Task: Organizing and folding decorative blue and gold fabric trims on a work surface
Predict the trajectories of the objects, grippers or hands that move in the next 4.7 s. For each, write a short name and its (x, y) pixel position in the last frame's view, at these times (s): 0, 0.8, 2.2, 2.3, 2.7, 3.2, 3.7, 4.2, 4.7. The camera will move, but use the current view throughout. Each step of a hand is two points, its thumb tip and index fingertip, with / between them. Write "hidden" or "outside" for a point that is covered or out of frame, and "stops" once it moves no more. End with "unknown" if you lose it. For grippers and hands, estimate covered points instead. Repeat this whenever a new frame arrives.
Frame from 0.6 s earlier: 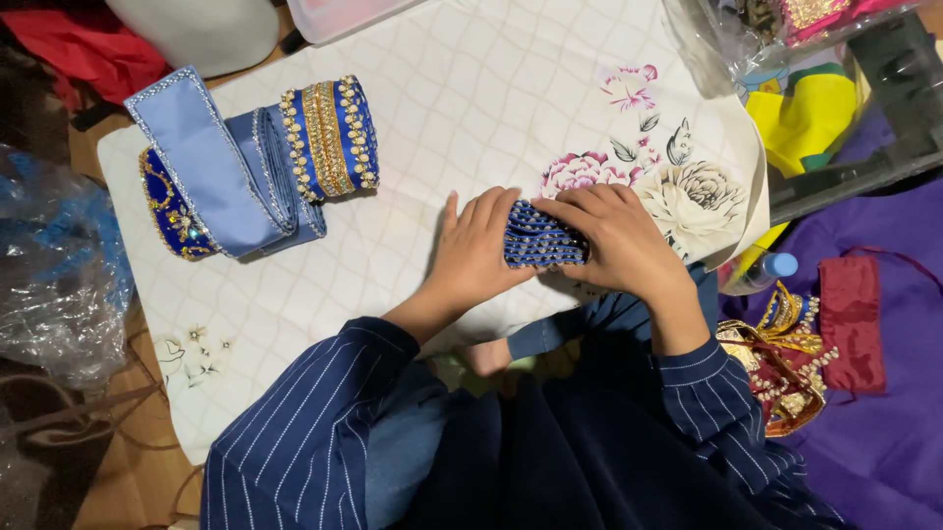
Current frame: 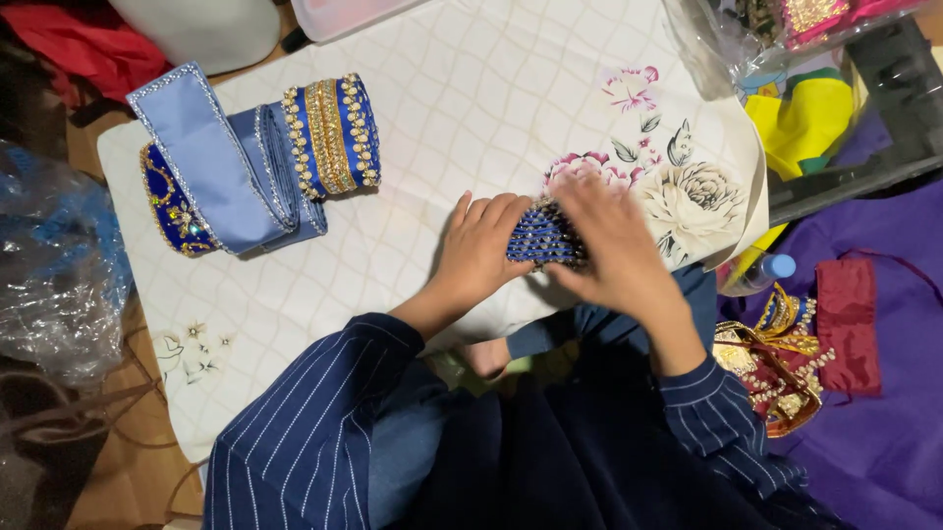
rolled blue and gold beaded trim: (545, 236) (566, 236) (547, 232) (538, 231) (537, 235) (537, 231) (547, 223) (535, 224) (557, 239)
left hand: (529, 268)/(528, 199) (531, 277)/(536, 200) (546, 257)/(530, 186) (526, 259)/(528, 187) (536, 261)/(530, 188) (540, 259)/(535, 189) (503, 270)/(530, 186) (490, 185)/(482, 180) (512, 237)/(494, 222)
right hand: (552, 271)/(554, 184) (579, 279)/(588, 189) (550, 217)/(582, 162) (520, 246)/(538, 185) (512, 258)/(534, 194) (537, 252)/(556, 193) (597, 260)/(618, 246) (563, 239)/(537, 265) (574, 245)/(563, 269)

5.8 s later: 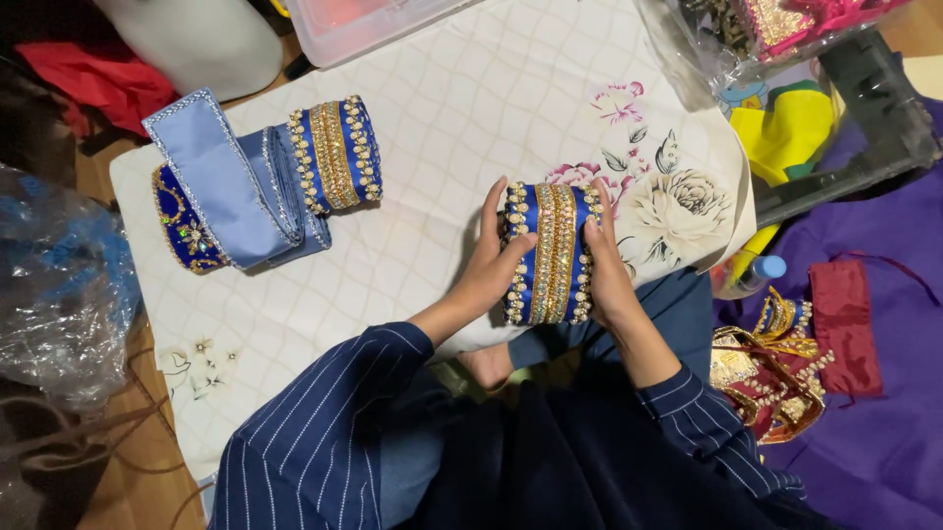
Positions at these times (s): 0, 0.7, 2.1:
rolled blue and gold beaded trim: (551, 253) (543, 264) (543, 273)
left hand: (542, 233)/(507, 178) (521, 210)/(496, 185) (514, 220)/(511, 209)
right hand: (582, 217)/(595, 178) (571, 226)/(576, 188) (565, 220)/(557, 200)

